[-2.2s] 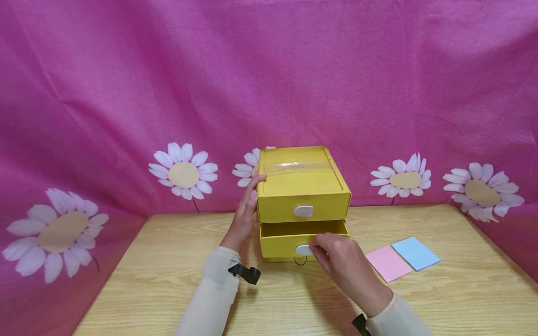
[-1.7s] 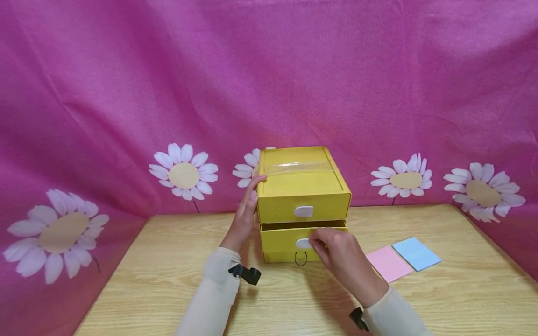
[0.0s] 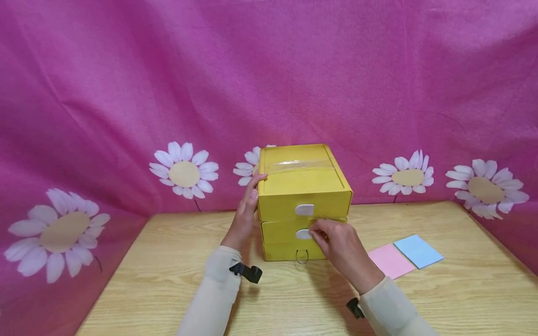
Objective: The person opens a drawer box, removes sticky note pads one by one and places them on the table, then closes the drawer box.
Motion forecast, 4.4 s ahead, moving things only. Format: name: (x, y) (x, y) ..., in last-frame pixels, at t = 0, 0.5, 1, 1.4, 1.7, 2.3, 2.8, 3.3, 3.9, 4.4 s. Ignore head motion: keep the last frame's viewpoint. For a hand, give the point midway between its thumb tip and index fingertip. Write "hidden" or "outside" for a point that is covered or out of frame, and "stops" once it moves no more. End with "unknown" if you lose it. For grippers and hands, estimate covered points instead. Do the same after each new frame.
right hand: (312, 232) (316, 235) (314, 246) (309, 257) (308, 262) (308, 263) (307, 260) (309, 263) (311, 266) (313, 271)

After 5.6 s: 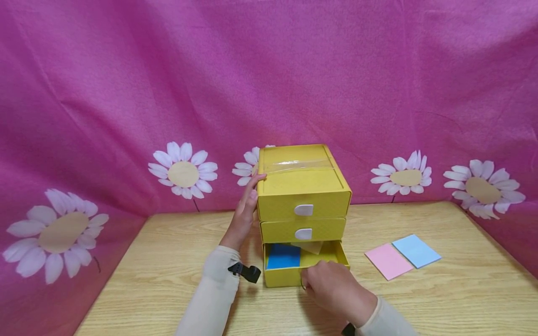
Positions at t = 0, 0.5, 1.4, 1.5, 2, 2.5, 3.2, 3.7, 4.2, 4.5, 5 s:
yellow drawer with black loop handle: (305, 267) (306, 269) (307, 274) (307, 275) stops
right hand: (314, 282) (315, 287) (312, 300) (313, 302) (315, 306) (315, 308) (310, 316) (310, 315) (304, 295) (302, 283) (298, 271)

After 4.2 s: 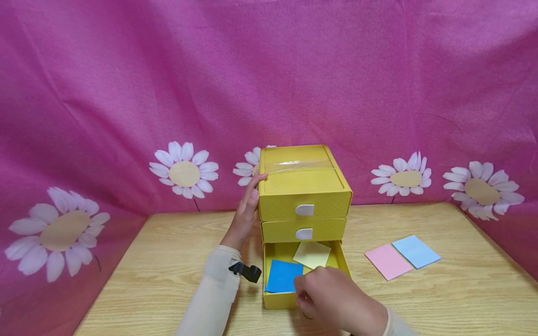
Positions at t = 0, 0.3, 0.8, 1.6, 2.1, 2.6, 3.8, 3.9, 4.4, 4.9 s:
dark blue sticky note pad: (285, 276) (285, 276) (285, 276) (290, 277) (291, 279) (290, 278) (290, 276) (290, 276) (292, 274) (297, 270)
right hand: (305, 295) (303, 283) (299, 271) (287, 276) (286, 275) (286, 275) (285, 273) (285, 273) (287, 271) (291, 266)

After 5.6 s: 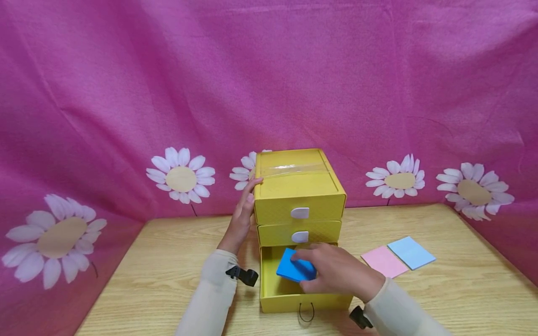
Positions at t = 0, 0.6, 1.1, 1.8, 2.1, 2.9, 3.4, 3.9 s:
dark blue sticky note pad: (298, 267) (314, 266) (326, 266) (352, 267) (358, 266) (384, 267) (394, 268) (407, 268)
right hand: (298, 267) (315, 268) (327, 267) (350, 269) (353, 267) (380, 267) (389, 268) (400, 268)

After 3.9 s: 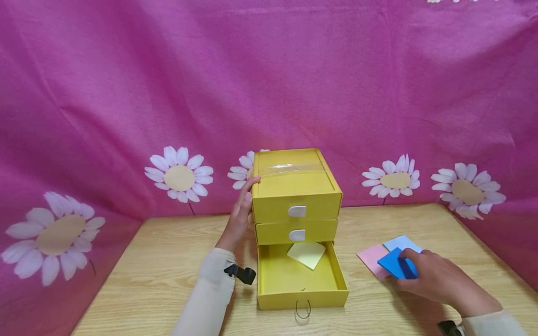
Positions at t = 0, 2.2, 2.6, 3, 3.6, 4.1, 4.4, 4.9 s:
dark blue sticky note pad: (401, 266) (430, 276) (427, 274) (428, 274) stops
right hand: (395, 265) (422, 274) (419, 273) unknown

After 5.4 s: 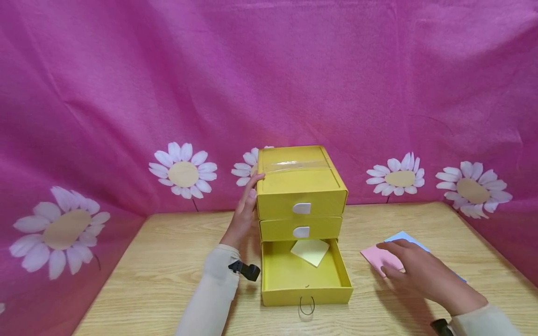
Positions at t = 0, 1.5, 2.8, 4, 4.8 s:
right hand: (377, 252) (325, 261) (315, 261) stops

